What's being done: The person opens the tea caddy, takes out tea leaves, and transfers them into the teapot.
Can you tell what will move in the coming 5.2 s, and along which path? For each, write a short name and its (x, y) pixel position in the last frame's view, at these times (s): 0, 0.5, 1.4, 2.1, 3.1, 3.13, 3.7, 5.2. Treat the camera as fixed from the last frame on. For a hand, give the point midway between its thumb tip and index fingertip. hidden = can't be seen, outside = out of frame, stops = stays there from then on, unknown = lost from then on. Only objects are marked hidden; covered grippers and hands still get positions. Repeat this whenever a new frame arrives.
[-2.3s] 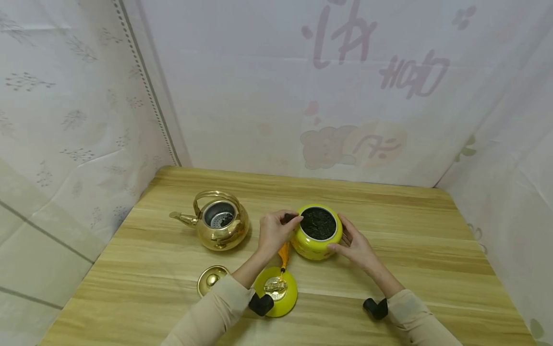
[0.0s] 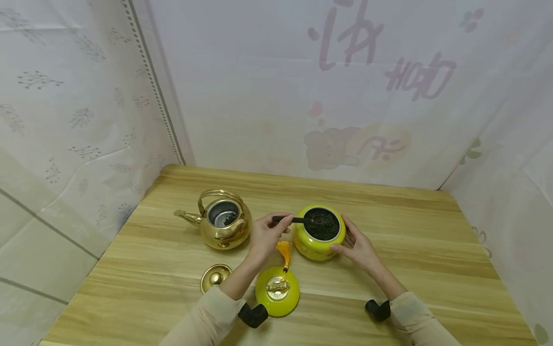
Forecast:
black tea scoop: (296, 220) (290, 218) (251, 213) (208, 226) (193, 228) (193, 228) (192, 225) (198, 216)
left hand: (285, 217) (277, 216) (229, 214) (182, 231) (168, 232) (168, 232) (170, 228) (183, 211)
right hand: (330, 230) (334, 231) (314, 219) (258, 218) (233, 216) stops

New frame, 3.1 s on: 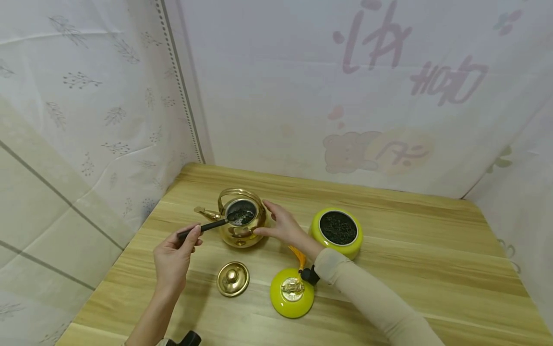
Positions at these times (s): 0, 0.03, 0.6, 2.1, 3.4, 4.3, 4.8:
black tea scoop: (213, 225) (213, 225) (212, 221) (218, 213) (215, 209) (198, 224) (171, 245)
left hand: (190, 228) (190, 228) (191, 223) (204, 208) (198, 204) (176, 223) (151, 249)

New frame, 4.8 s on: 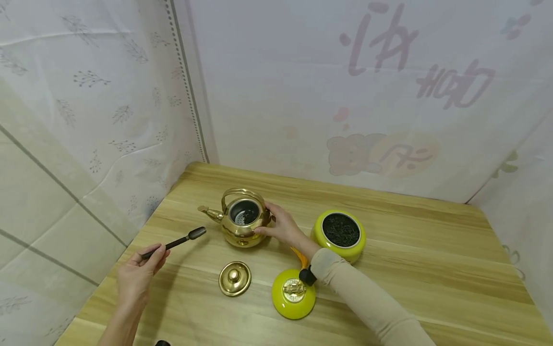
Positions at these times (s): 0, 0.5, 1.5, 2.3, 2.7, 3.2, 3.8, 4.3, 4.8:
black tea scoop: (175, 243) (175, 250) (185, 256) stops
gold teapot lid: (235, 278) (235, 278) (235, 278) (235, 278) (235, 278) (235, 274) (227, 232) (238, 213) (243, 210)
left hand: (155, 247) (159, 255) (169, 266) (204, 264) (229, 276) (228, 272) (215, 226) (226, 209) (233, 206)

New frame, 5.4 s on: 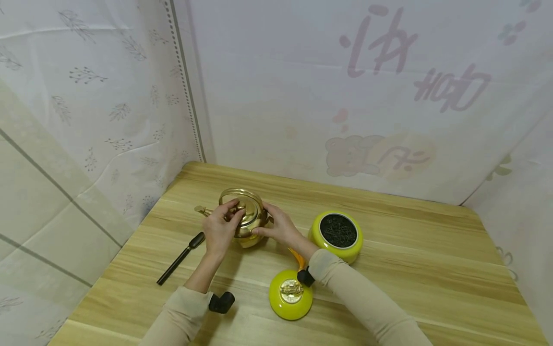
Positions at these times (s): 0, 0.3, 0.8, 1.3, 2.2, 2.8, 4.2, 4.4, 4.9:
yellow caddy lid with tassel: (290, 294) (290, 294) (290, 294) (290, 294) (290, 294) (290, 294) (289, 294) (287, 286) (298, 239)
left hand: (234, 206) (235, 206) (235, 207) (235, 207) (231, 213) (276, 270) (283, 293) (280, 284) (290, 236)

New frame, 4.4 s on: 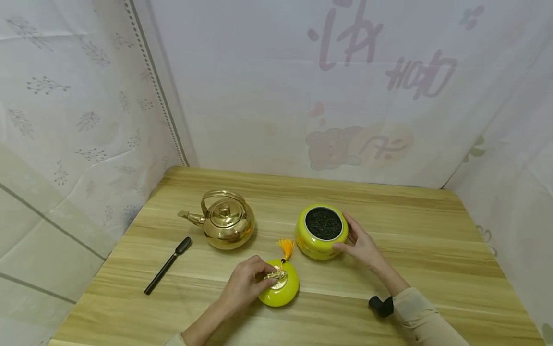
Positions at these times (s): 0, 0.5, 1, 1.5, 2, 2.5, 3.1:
yellow caddy lid with tassel: (277, 282) (284, 234) (308, 218) (324, 220) stops
left hand: (269, 280) (275, 231) (299, 214) (316, 214) stops

